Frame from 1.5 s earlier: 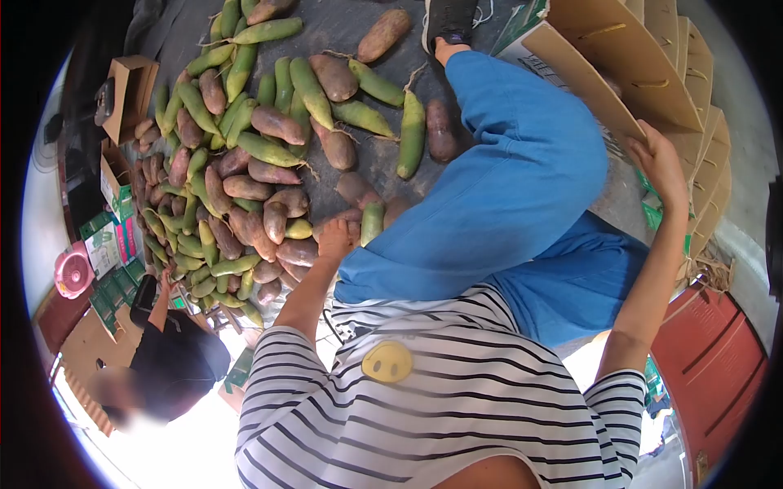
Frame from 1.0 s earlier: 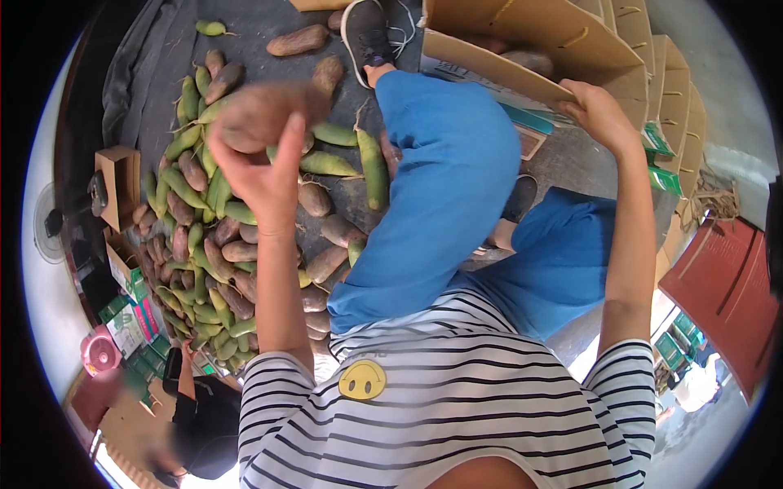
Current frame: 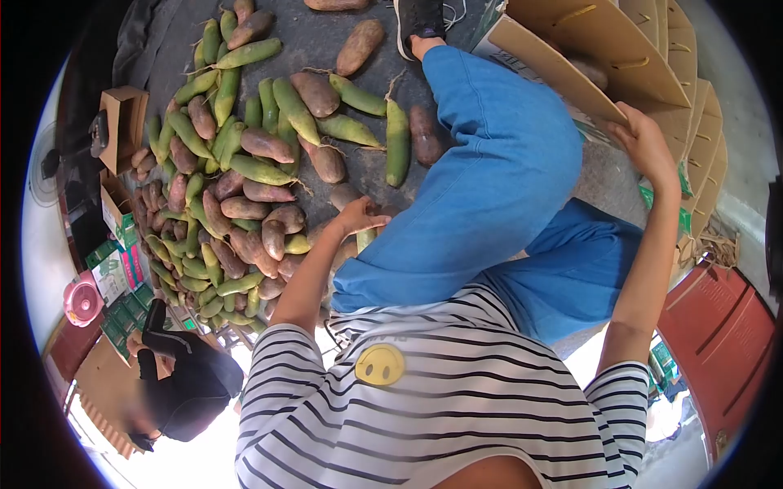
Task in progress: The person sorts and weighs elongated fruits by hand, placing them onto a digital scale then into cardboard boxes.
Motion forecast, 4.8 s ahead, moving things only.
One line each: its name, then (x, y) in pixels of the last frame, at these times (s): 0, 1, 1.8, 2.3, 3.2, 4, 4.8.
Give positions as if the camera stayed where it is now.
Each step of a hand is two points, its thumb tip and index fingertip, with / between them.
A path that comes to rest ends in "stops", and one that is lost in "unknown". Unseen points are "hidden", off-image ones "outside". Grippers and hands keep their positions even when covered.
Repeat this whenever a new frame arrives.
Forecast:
cardboard box with green print: (581, 61) (622, 79) (577, 56) (572, 49) (562, 57) (622, 70) (649, 95)
green elongated fruit: (366, 238) outside (552, 50) stops
brown elongated fruit: (391, 218) (391, 218) (391, 218) (393, 219) (392, 216) (349, 142) hidden
left hand: (387, 222)/(373, 205) (446, 35)/outside (394, 222)/(385, 208) (395, 238)/(400, 210) (386, 235)/(399, 207) (368, 161)/(327, 125) (634, 67)/(617, 27)

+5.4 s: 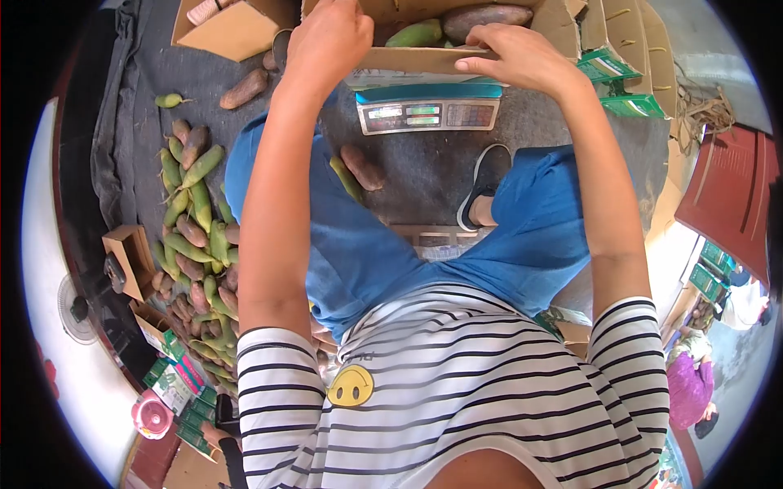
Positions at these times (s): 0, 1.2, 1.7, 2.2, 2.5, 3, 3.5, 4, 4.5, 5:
cardboard box with green print: (438, 34) (439, 25) (466, 34) (614, 251) (613, 297) (602, 296) stops
cardboard box with green print: hidden hidden (650, 100) (650, 100) (650, 100) (650, 100) (661, 71) (634, 189) (615, 198) outside
left hand: (358, 15)/(351, 15) (400, 76)/(400, 46) (458, 68)/(459, 61) (662, 259)/(664, 256) (624, 163)/(630, 154) (445, 98)/(447, 82) (433, 112)/(436, 90) (444, 112)/(440, 89) (443, 106)/(435, 82) (417, 28)/(396, 4)
right hand: (463, 63)/(477, 42) outside outside (611, 285)/(612, 287) (603, 326)/(600, 331) (662, 195)/(663, 189) (645, 105)/(653, 112) (614, 221)/(618, 224) (626, 239)/(628, 230) (538, 36)/(532, 23)

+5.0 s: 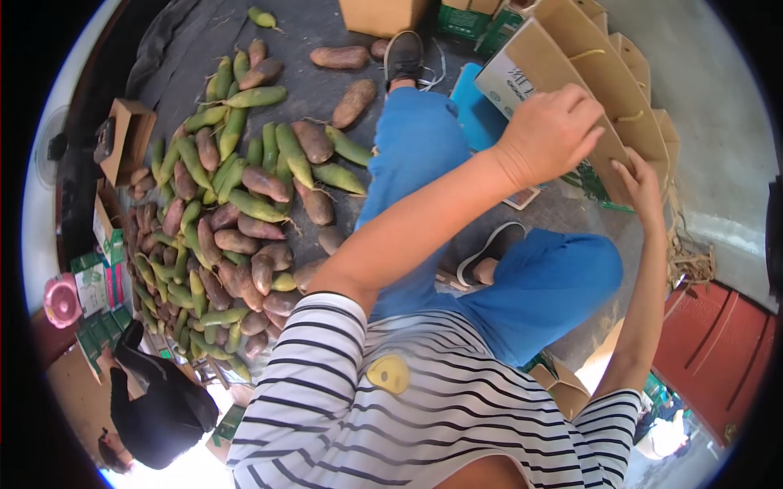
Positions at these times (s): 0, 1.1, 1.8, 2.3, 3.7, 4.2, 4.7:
cardboard box with green print: (575, 104) (538, 103) (563, 118) (548, 114) (554, 109) (550, 124) (545, 118)
brown elongated fruit: (266, 183) (263, 179) (499, 63) (532, 86) hidden hidden hidden
brown elongated fruit: (262, 274) (262, 274) (262, 274) (262, 274) (451, 58) hidden hidden
left hand: (589, 133)/(590, 113) (277, 176)/(282, 185) (489, 75)/(488, 80) (313, 245)/(300, 242) (460, 85)/(395, 37) (355, 168)/(341, 154) (313, 280)/(299, 276)
right hand: (617, 166)/(617, 155) (569, 163)/(569, 145) stops

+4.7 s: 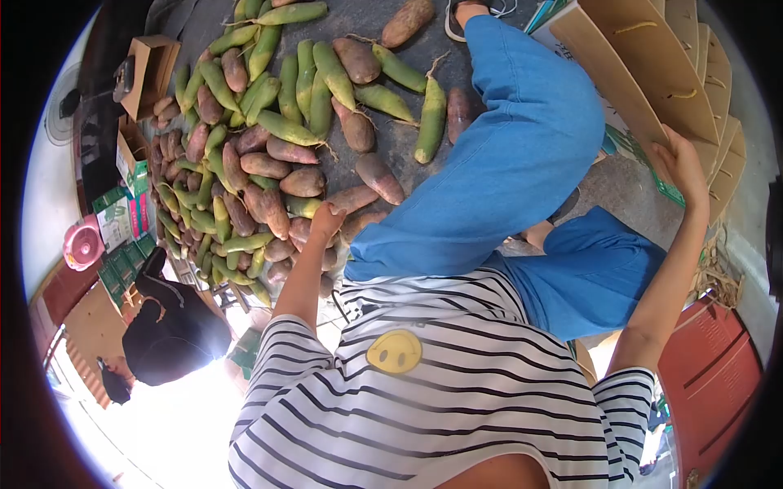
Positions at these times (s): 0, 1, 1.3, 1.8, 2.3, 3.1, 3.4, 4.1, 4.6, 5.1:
cardboard box with green print: (636, 86) (642, 83) (646, 82) (651, 92) (636, 86) (642, 85) (661, 95) (641, 86) stops
brown elongated fruit: (351, 199) (317, 181) (433, 9) (668, 91) (668, 91) (668, 91) (668, 91) hidden hidden hidden
brown elongated fruit: (355, 127) (355, 127) (355, 127) (355, 127) (355, 127) (408, 109) (583, 11) stops
green elongated fruit: (334, 75) (334, 75) (334, 75) (334, 75) (334, 75) (334, 75) (334, 75) (334, 75) (333, 72) (366, 54)
left hand: (344, 212)/(330, 206) (338, 189)/(322, 182) (485, 54)/(440, 6) (631, 63)/(633, 18) (365, 157)/(338, 153) (403, 108)/(407, 106) (624, 72)/outside (360, 120)/(349, 121) (342, 96)/(343, 107) (344, 35)/(339, 24)

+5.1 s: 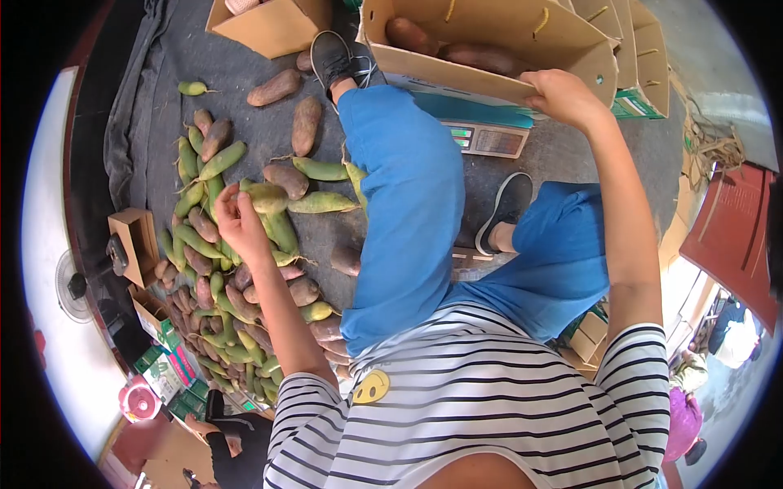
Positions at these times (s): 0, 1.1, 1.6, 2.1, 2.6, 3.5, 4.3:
cardboard box with green print: (489, 51) (480, 58) (474, 48) (483, 44) (507, 43) (475, 59) (484, 58)
green elongated fruit: (263, 198) (534, 74) stops
brown elongated fruit: (286, 180) (286, 180) (282, 175) (299, 183) (448, 21) (474, 61) (474, 61)
brown elongated fruit: (346, 260) (346, 260) (346, 260) (346, 260) (346, 260) (357, 263) (317, 215)
left hand: (241, 194)/(235, 187) (296, 210)/(287, 215) (301, 172)/(278, 196) (290, 183)/(299, 183) (420, 31)/outside (347, 249)/(332, 245) (317, 206)/(291, 211)
right hand: (532, 101)/(530, 88) (527, 100)/(530, 88) (526, 98)/(525, 84) (530, 99)/(531, 87) (531, 103)/(532, 93) (512, 98)/(528, 89) (515, 98)/(527, 89)

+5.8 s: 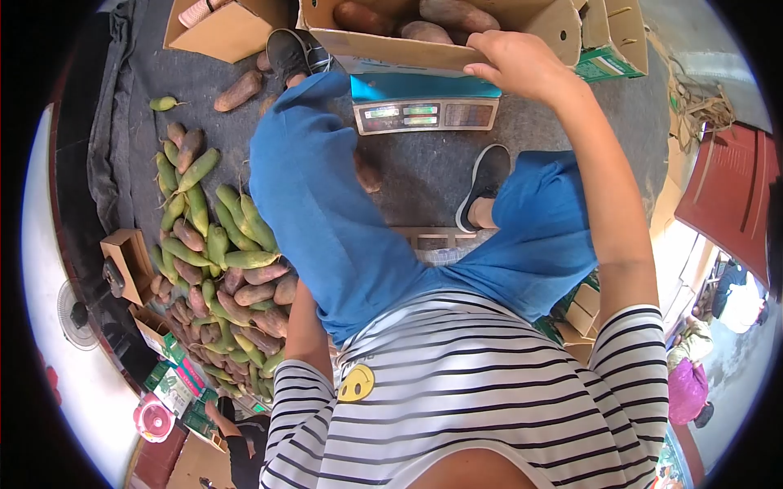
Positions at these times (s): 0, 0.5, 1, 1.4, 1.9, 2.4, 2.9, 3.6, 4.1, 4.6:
cardboard box with green print: (440, 34) (436, 35) (420, 28) (418, 22) (441, 13) (454, 20) (445, 29) (451, 6) (465, 26) (654, 207)
green elongated fruit: (303, 195) (303, 195) (303, 195) (296, 197) (246, 20) (438, 11) stops
left hand: (341, 228)/(331, 225) (349, 227)/(340, 224) (309, 196)/(312, 205) (293, 183)/(300, 190) (273, 76)/(227, 36) (402, 43)/outside (411, 61)/(412, 33) (418, 54)/(417, 42) (432, 62)/(431, 53) (668, 192)/(668, 190)
right hand: (470, 63)/(484, 51) (469, 57)/(473, 49) (463, 55)/(466, 48) (463, 56)/(461, 46) (471, 62)/(474, 52) (471, 61)/(472, 50) (493, 9)/(505, 6) outside outside (648, 240)/(649, 238)

